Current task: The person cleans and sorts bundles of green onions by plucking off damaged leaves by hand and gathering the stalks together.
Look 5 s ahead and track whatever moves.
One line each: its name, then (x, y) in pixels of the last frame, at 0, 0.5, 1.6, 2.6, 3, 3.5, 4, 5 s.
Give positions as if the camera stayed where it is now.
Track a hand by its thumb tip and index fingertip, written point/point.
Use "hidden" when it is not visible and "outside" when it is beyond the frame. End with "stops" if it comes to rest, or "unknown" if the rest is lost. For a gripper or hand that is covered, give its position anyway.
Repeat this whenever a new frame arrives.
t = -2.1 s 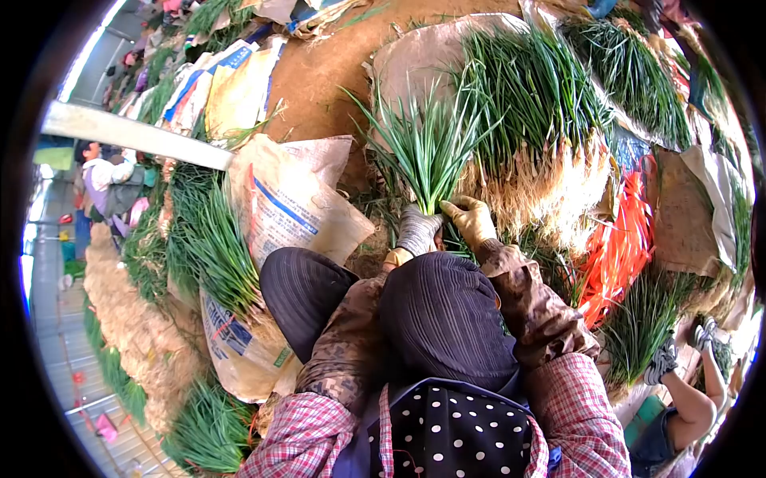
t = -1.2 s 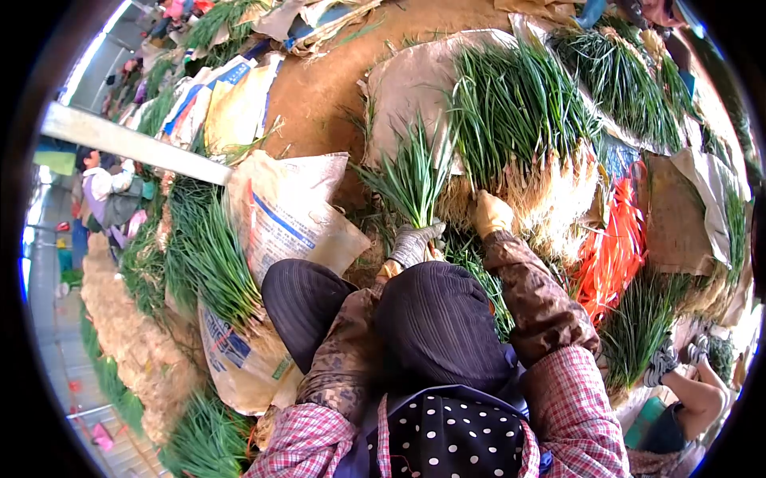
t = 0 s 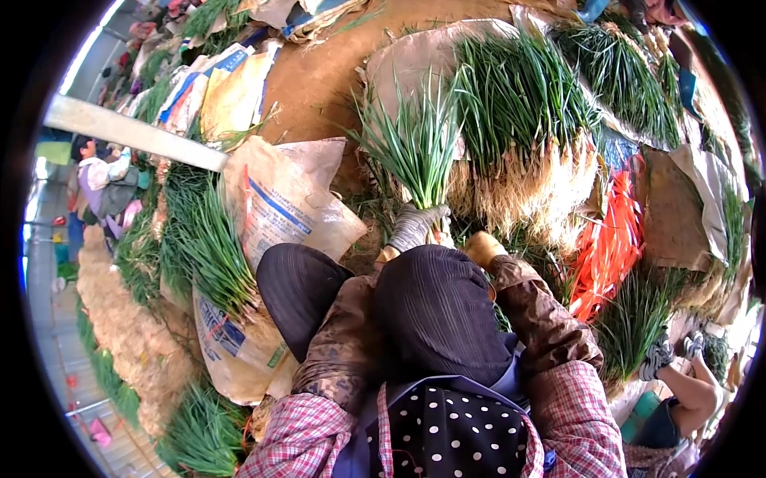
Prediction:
bunch of green onions: (424, 171) (425, 170) (423, 166) (421, 175) (423, 175) (440, 172) (428, 168) (428, 169)
left hand: (445, 208)/(437, 215) (450, 206)/(445, 209) (451, 197)/(448, 208) (448, 204)/(445, 216) (451, 205)/(449, 211) (463, 209)/(456, 218) (455, 207)/(452, 210) (453, 205)/(447, 218)
right hand: (457, 246)/(464, 249) (481, 192)/(481, 186) (468, 255)/(467, 254) (490, 143)/(493, 145) (482, 188)/(490, 186) (476, 226)/(473, 222) (473, 203)/(469, 204) (456, 179)/(459, 179)

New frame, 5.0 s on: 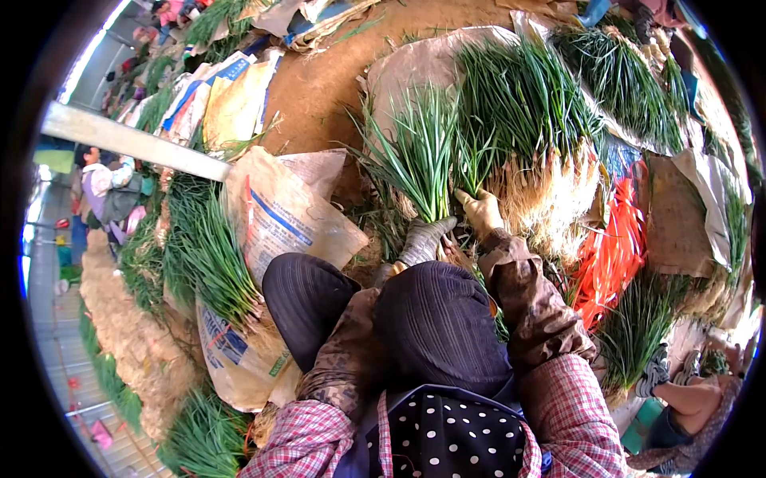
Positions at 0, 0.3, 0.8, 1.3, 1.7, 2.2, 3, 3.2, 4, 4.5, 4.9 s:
bunch of green onions: (427, 183) (424, 184) (425, 181) (425, 182) (404, 177) (417, 196) (417, 193) (424, 189) stops
left hand: (453, 219)/(446, 232) (452, 215)/(452, 219) (449, 216)/(450, 213) (449, 227)/(441, 233) (435, 208)/(436, 202) (447, 223)/(449, 219) (447, 222)/(446, 231) (453, 224)/(448, 239) (449, 224)/(442, 232) (445, 223)/(440, 233) (449, 235)/(440, 241)
right hand: (456, 191)/(459, 191) (467, 212)/(464, 218) (451, 200)/(444, 205) (451, 206)/(455, 206) (501, 260)/(509, 256) (492, 241)/(498, 227) (470, 178)/(482, 176) (464, 197)/(471, 192) (462, 216)/(466, 210) (453, 204)/(452, 203) (446, 209)/(451, 205)

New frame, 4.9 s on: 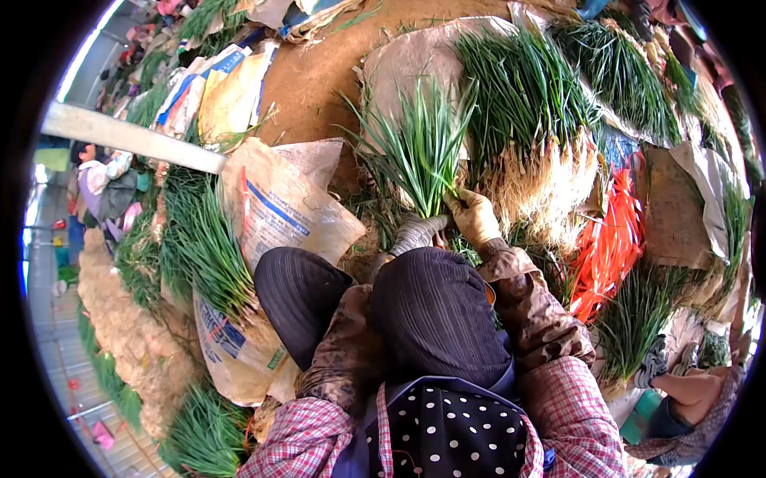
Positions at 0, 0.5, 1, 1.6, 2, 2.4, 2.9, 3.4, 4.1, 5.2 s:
bunch of green onions: (426, 178) (423, 180) (418, 176) (432, 178) (434, 177) (435, 178) (432, 180) (425, 180) (430, 149) (488, 165)
left hand: (447, 222)/(439, 229) (448, 217)/(445, 217) (442, 207)/(442, 209) (453, 211)/(453, 217) (455, 212)/(454, 218) (454, 221)/(447, 230) (453, 221)/(450, 222) (448, 217)/(449, 216) (459, 188)/(467, 179) (512, 207)/(513, 209)
right hand: (444, 196)/(449, 192) (471, 196)/(477, 201) (486, 191)/(484, 191) (473, 228)/(474, 236) (464, 186)/(461, 195) (457, 199)/(461, 197) (473, 194)/(469, 194) (487, 194)/(491, 200) (520, 318)/(524, 317) (522, 188)/(522, 187)

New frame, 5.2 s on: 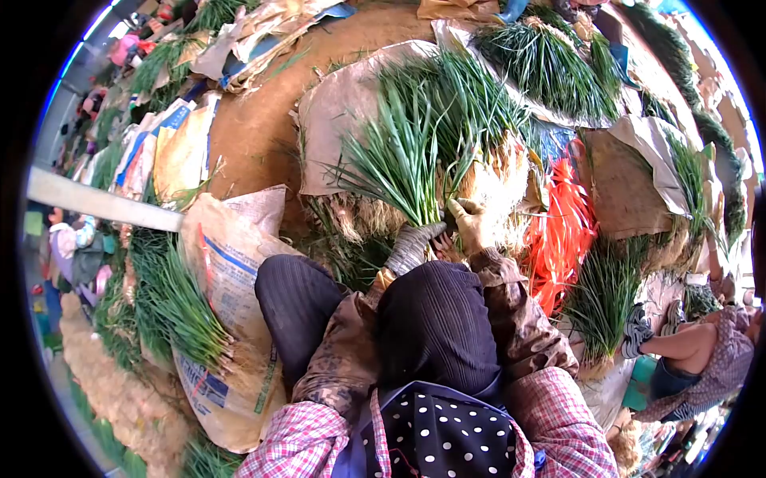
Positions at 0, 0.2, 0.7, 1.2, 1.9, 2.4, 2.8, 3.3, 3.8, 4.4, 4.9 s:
bunch of green onions: (413, 189) (410, 196) (409, 196) (391, 203) (394, 195) (417, 202) (405, 198) (400, 199) (412, 200) (402, 192) (379, 206)
left hand: (442, 222)/(444, 224) (440, 226)/(442, 228) (436, 233)/(443, 230) (419, 219)/(425, 210) (423, 220)/(426, 213) (439, 237)/(447, 233) (428, 230)/(435, 224) (423, 231)/(430, 229) (439, 240)/(444, 243) (424, 238)/(427, 239) (404, 224)/(410, 214)
right hand: (451, 202)/(452, 201) (452, 211)/(447, 213) (442, 209)/(440, 207) (474, 163)/(481, 162) (466, 277)/(472, 272) (456, 268)/(449, 253) (446, 203)/(428, 198) (437, 215)/(436, 209) (453, 203)/(454, 199) (476, 176)/(477, 178) (474, 164)/(477, 161)

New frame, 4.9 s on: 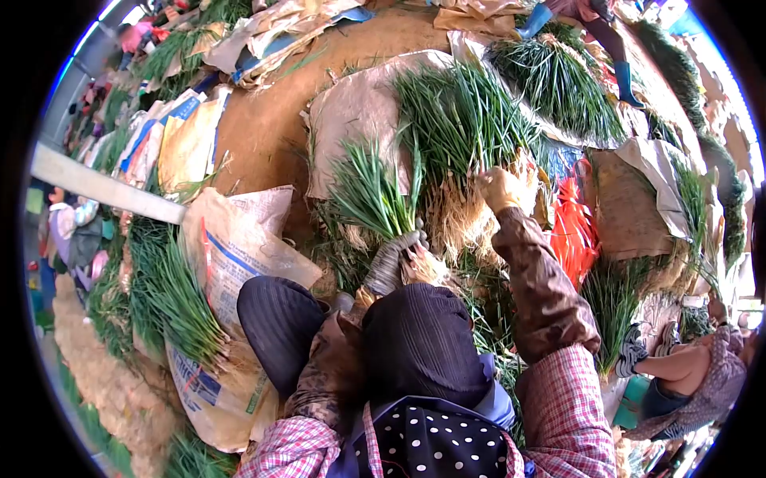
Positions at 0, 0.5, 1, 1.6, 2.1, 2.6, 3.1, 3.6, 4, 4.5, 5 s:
bunch of green onions: (391, 215) (412, 209) (408, 207) (411, 210) (406, 209) (409, 209) (405, 210) (400, 207) (403, 207) (399, 208) (409, 210)
left hand: (416, 236)/(421, 226) (434, 243)/(441, 249) (430, 239)/(439, 231) (434, 241)/(442, 234) (430, 238)/(437, 245) (433, 238)/(441, 234) (428, 240)/(433, 232) (424, 239)/(430, 232) (425, 235)/(437, 238) (422, 237)/(431, 236) (435, 243)/(439, 258)
right hand: (485, 178)/(489, 176) (458, 263)/(449, 252) (480, 204)/(484, 212) (485, 178)/(495, 175) (509, 173)/(509, 174) (489, 208)/(479, 207) (476, 190)/(480, 191) (494, 160)/(503, 158) (475, 154)/(481, 154) (464, 143)/(476, 151) (463, 209)/(457, 196)

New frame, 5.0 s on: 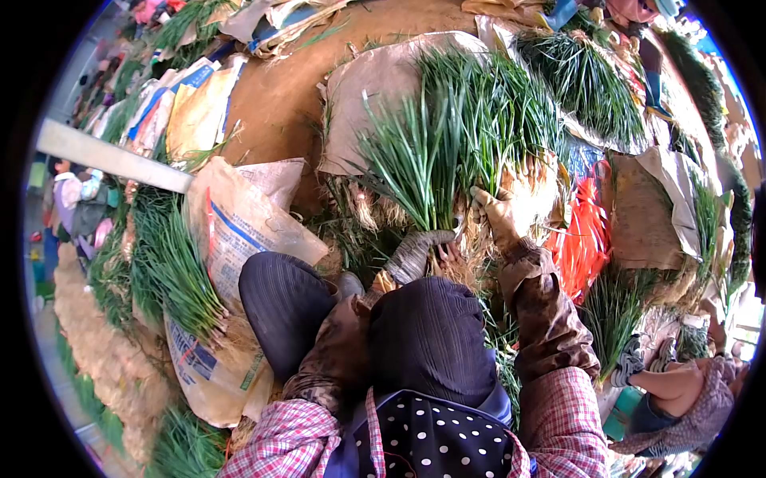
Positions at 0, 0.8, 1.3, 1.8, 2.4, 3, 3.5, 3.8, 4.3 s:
bunch of green onions: (426, 195) (416, 197) (415, 198) (414, 196) (406, 198) (396, 202) (396, 205) (405, 203) (413, 200)
left hand: (452, 232)/(454, 247) (439, 232)/(441, 245) (433, 233)/(438, 231) (432, 234)/(440, 231) (422, 238)/(431, 239) (416, 236)/(427, 232) (416, 235)/(427, 229) (428, 240)/(432, 248) (433, 242)/(443, 237)
right hand: (482, 198)/(477, 184) (456, 197)/(455, 195) (455, 198)/(452, 203) (457, 208)/(454, 207) (464, 274)/(467, 270) (447, 220)/(437, 223) (459, 219)/(469, 210) (454, 197)/(455, 196) (453, 245)/(460, 239)

